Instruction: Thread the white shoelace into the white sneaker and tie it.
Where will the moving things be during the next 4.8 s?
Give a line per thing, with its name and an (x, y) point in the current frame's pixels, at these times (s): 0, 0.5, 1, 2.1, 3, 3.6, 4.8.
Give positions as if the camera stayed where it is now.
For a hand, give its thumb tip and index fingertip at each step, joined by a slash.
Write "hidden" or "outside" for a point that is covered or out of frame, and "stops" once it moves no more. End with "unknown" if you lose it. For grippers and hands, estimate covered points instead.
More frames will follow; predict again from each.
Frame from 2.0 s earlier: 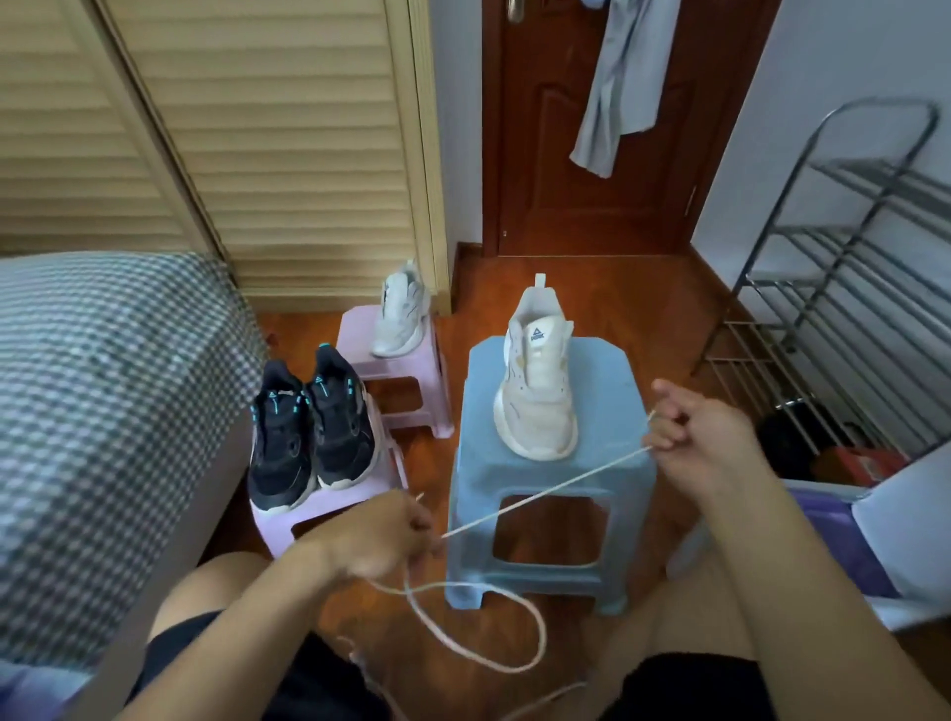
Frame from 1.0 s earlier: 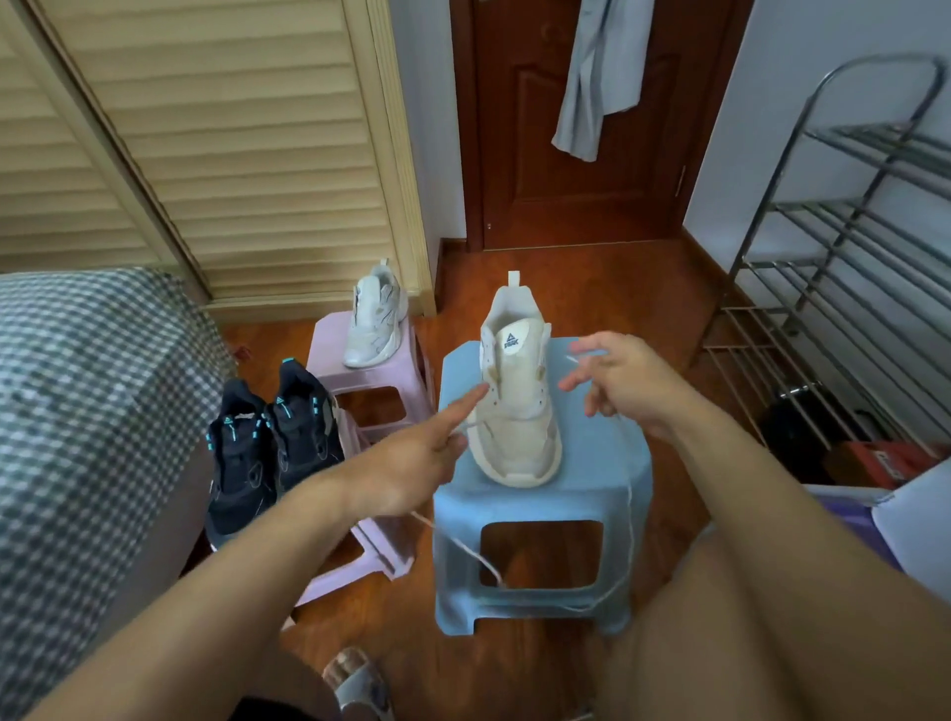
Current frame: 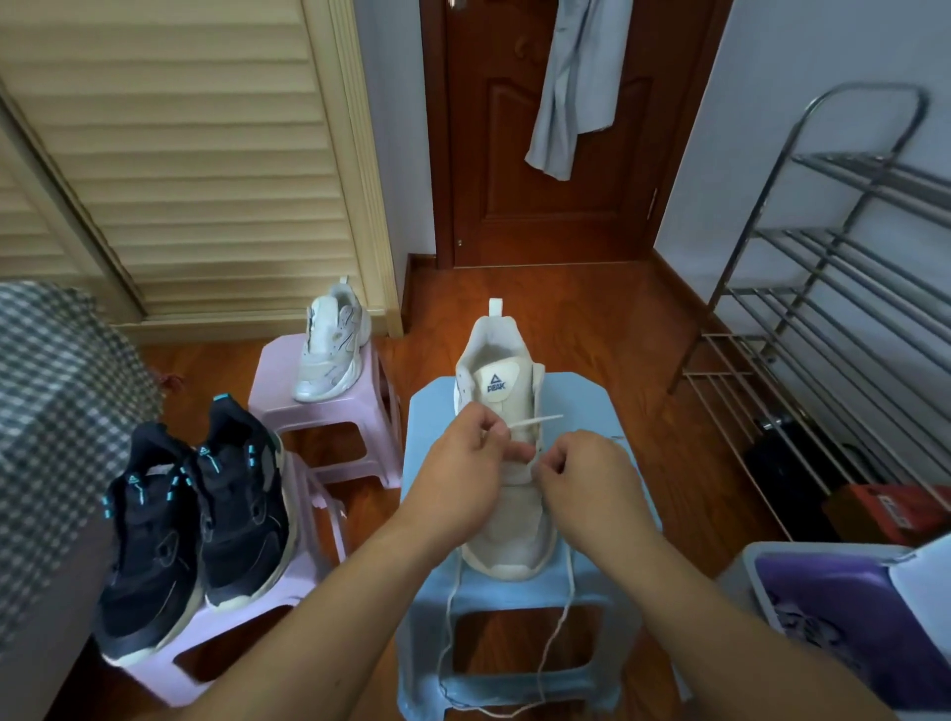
white shoelace: (547, 654) (557, 651) (551, 651) (535, 619) (532, 619) (533, 618) (543, 613)
left hand: (499, 418)/(504, 439) (526, 453)/(536, 444) (524, 451)/(538, 445) (468, 400)/(447, 393) (450, 462)/(469, 484) (464, 459)/(464, 480) (461, 475)/(474, 487)
right hand: (542, 459)/(546, 482) (529, 477)/(536, 479) (525, 472)/(529, 472) (509, 414)/(492, 424) (499, 406)/(488, 409) (494, 438)/(497, 445) (486, 444)/(471, 442)

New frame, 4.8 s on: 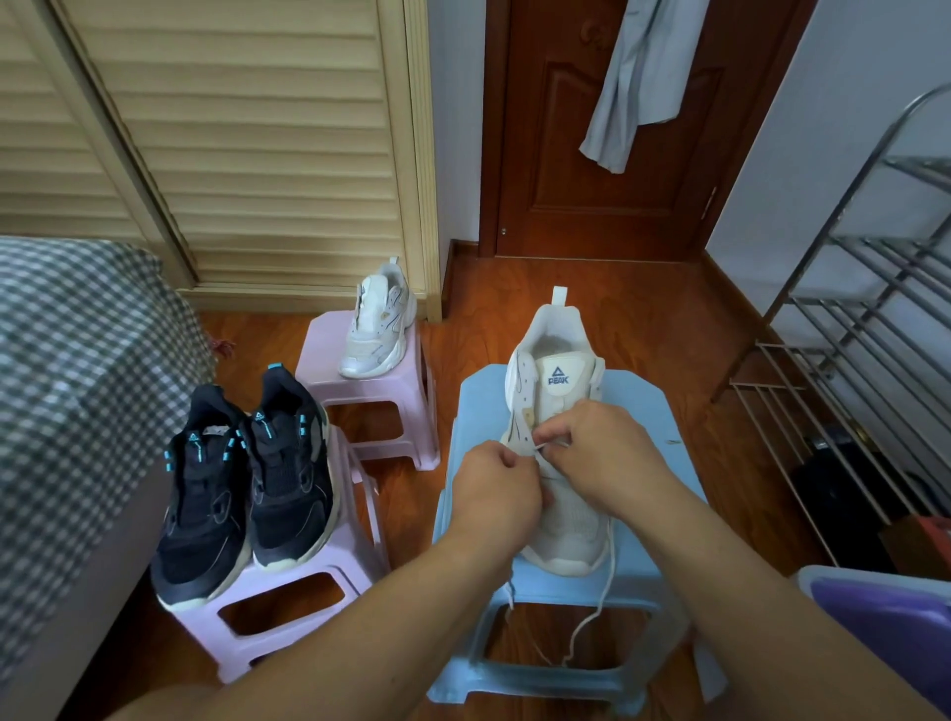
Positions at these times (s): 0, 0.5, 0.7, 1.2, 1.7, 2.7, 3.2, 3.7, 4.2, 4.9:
white shoelace: (594, 612) (595, 611) (594, 610) (592, 613) (608, 499) (615, 493) (611, 483) (612, 480) (615, 483) (642, 202)
white sneaker with tongue logo: (556, 439) (557, 439) (557, 439) (553, 435) (555, 438) (560, 441) (561, 438) (562, 445) (563, 440) (579, 449)
left hand: (517, 465)/(529, 478) (528, 460)/(527, 473) (533, 455)/(527, 470) (580, 491)/(553, 409) (579, 436)/(562, 392) (576, 408)/(583, 391) (574, 427)/(566, 408) (557, 302)/(573, 304) (601, 409)/(560, 340) (638, 429)/(623, 371)
right hand: (543, 436)/(526, 433) (541, 442)/(525, 442) (543, 442)/(527, 442) (543, 438)/(532, 445) (579, 309)/(566, 309) (589, 296)/(575, 298) (610, 272)/(596, 268) (557, 283)/(546, 283) (581, 280)/(568, 286) outside

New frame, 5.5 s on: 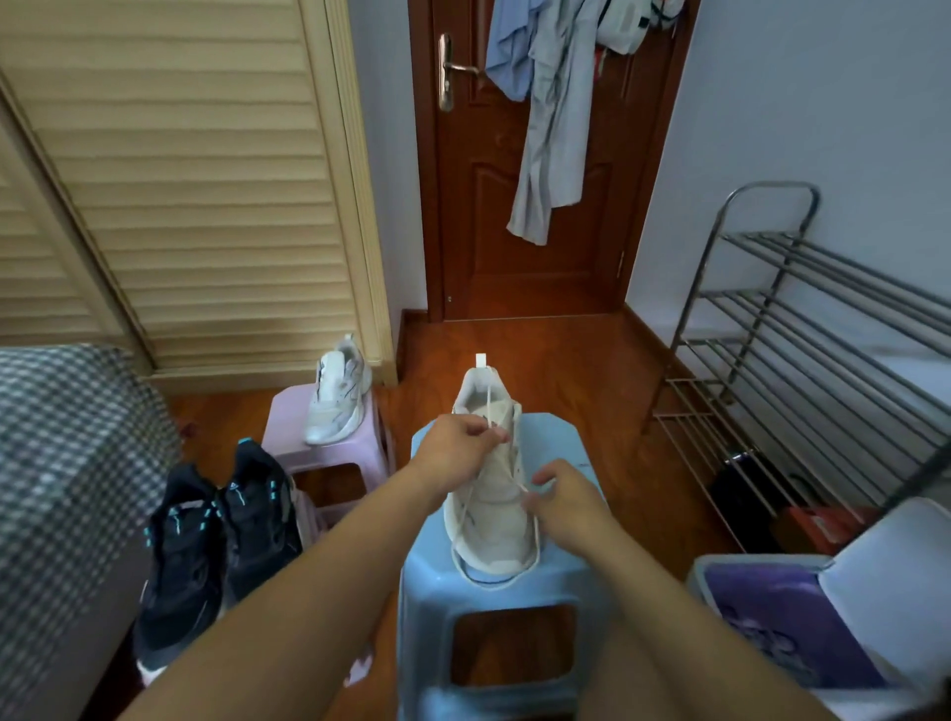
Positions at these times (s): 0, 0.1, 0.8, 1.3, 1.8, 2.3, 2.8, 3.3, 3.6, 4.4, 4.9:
white shoelace: (513, 476) (512, 469) (522, 513) (505, 510) (492, 435) (501, 422) (525, 398) (487, 221) (502, 251) (517, 506) (492, 506)
white sneaker with tongue logo: (489, 479) (489, 479) (489, 479) (477, 476) (476, 479) (465, 480) stops
left hand: (502, 430)/(497, 451) (509, 423)/(507, 442) (485, 534)/(472, 548) (495, 596)/(489, 529) (487, 585)/(494, 533) (487, 384)/(491, 389) (334, 203)/(353, 208) outside outside/(382, 22) (460, 469)/(451, 466) (419, 508)/(438, 514)
right hand: (518, 496)/(531, 485) (512, 475)/(518, 461) (479, 469)/(500, 486) (487, 414)/(484, 424) (494, 339)/(489, 352) (497, 324)/(486, 346) (551, 202)/(531, 214) outside outside/(456, 15) (530, 434)/(529, 443) (501, 523)/(502, 529)

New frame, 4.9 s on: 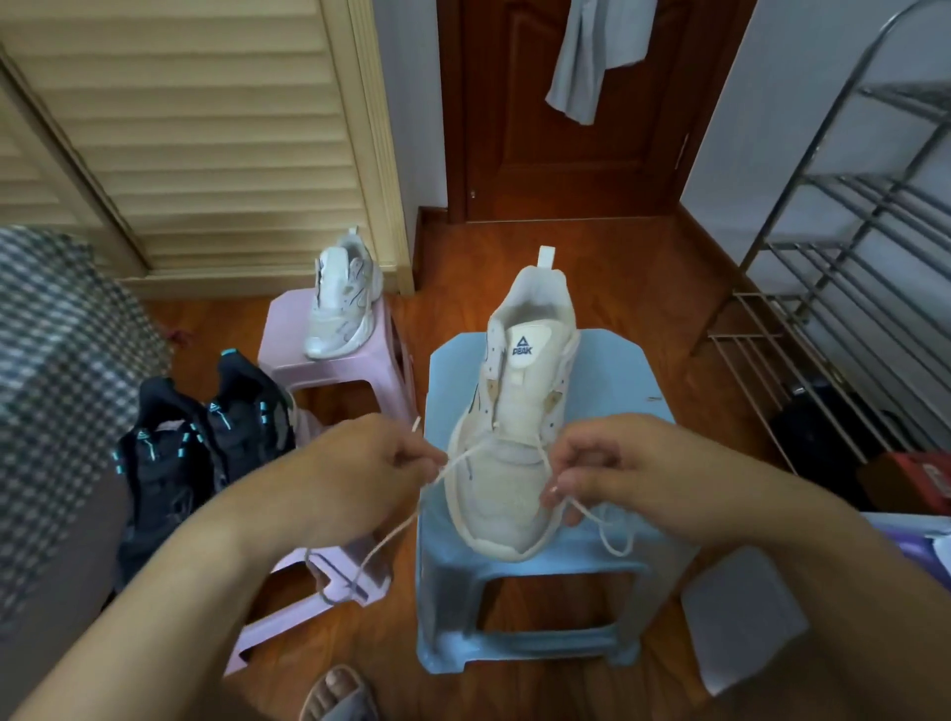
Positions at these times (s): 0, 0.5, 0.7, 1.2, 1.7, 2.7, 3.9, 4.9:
white shoelace: (544, 458) (473, 434) (497, 384) (436, 395) (406, 464) (484, 429) (475, 443) (473, 444)
white sneaker with tongue logo: (514, 416) (514, 416) (514, 416) (514, 416) (514, 416) (506, 420) (496, 431) (489, 435)
left hand: (439, 456)/(465, 464) (482, 377)/(513, 372) (476, 373)/(496, 382) (337, 361)/(342, 347) (280, 293)/(301, 306) (484, 399)/(477, 419) (470, 382)/(435, 415) (496, 465)/(456, 465)
right hand: (557, 484)/(559, 493) (496, 382)/(480, 373) (488, 382)/(483, 374) (480, 437)/(455, 364) (562, 363)/(534, 349) (488, 410)/(480, 405) (519, 383)/(513, 401) (493, 431)/(506, 404)

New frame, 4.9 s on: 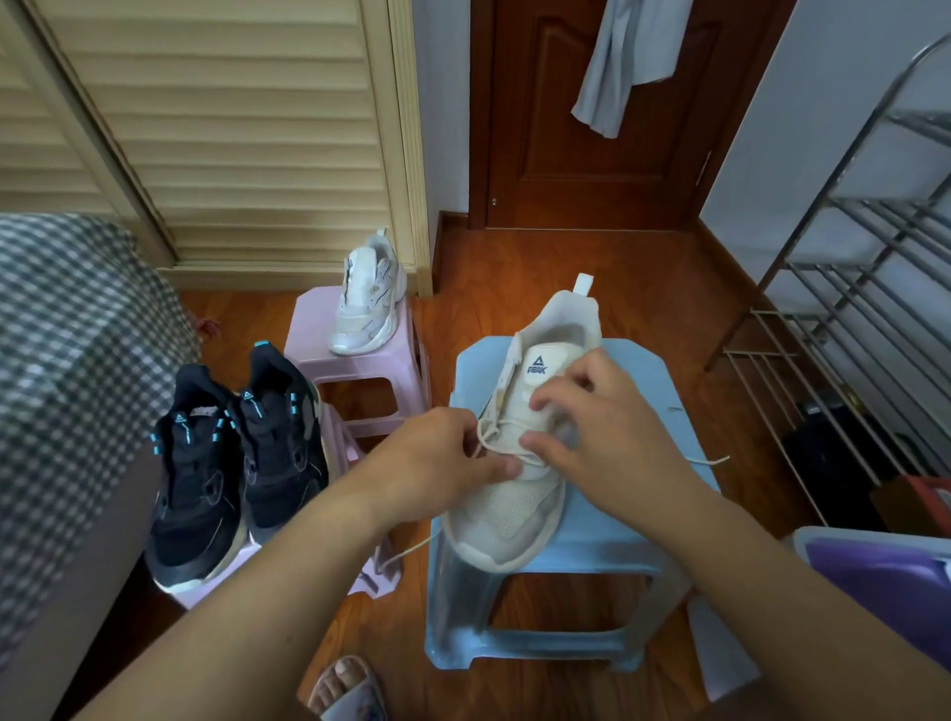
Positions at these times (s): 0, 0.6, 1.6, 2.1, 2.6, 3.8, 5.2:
white shoelace: (505, 443) (517, 421) (604, 497) (604, 423) (547, 515) (593, 506) (528, 438)
white sneaker with tongue logo: (523, 434) (531, 436) (543, 434) (552, 415) (545, 443) (560, 447) (551, 442)
left hand: (527, 463)/(487, 462) (502, 463)/(469, 468) (522, 470)/(542, 462) (603, 447)/(609, 481) (546, 408)/(561, 401) (587, 419)/(598, 420) (470, 391)/(479, 412)
right hand: (525, 431)/(538, 406) (582, 376)/(585, 387) (788, 341)/(765, 397) (629, 380)/(614, 324) (575, 420)/(585, 441) (601, 412)/(591, 386) (630, 429)/(587, 418)

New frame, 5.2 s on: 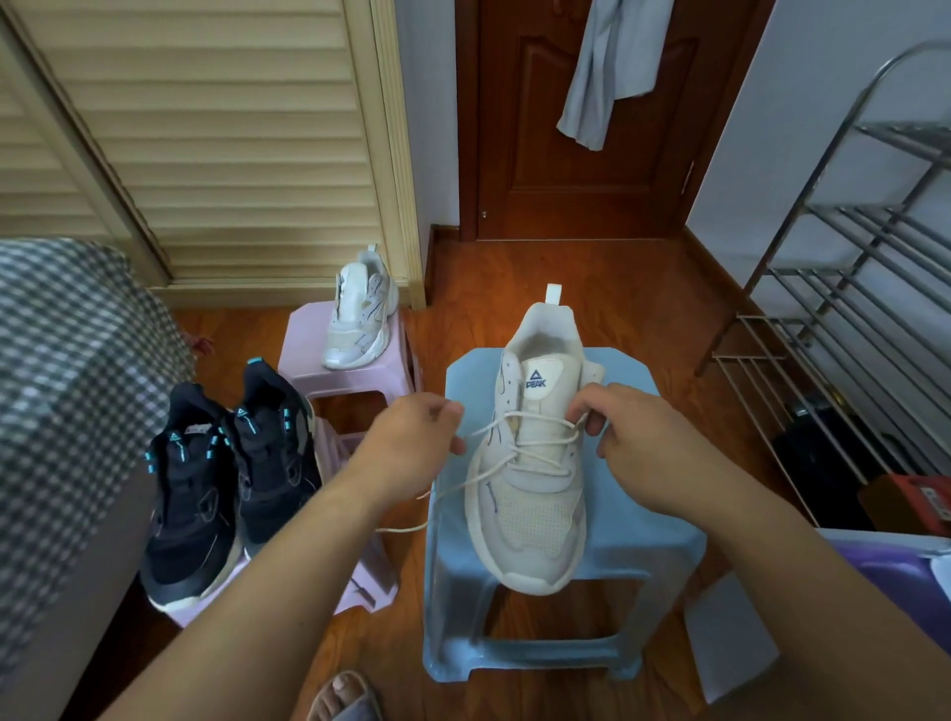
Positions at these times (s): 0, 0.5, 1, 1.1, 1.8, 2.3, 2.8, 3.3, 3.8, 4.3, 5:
white shoelace: (513, 446) (493, 426) (473, 487) (494, 483) (527, 453) (527, 474) (531, 476) (531, 470) (544, 468) (563, 456) (549, 464)
white sneaker with tongue logo: (535, 449) (541, 450) (552, 456) (554, 459) (554, 459) (554, 459) (560, 457) (555, 455) (565, 456) stops
left hand: (455, 402)/(465, 423) (390, 388)/(383, 387) (449, 386)/(466, 400) (501, 424)/(508, 445) (485, 472)/(482, 491) (522, 413)/(528, 419) (516, 410)/(514, 428) (525, 399)/(516, 412) (544, 396)/(538, 395) (537, 400)/(534, 412) (547, 410)/(545, 419)
right hand: (611, 434)/(568, 425) (613, 423)/(575, 416) (505, 394)/(499, 379) (491, 393)/(482, 395) (592, 355)/(574, 372) (552, 383)/(548, 379) (542, 415)/(528, 400) (532, 414)/(523, 415) (588, 380)/(581, 386) (574, 410)/(573, 411) (579, 411)/(577, 398)

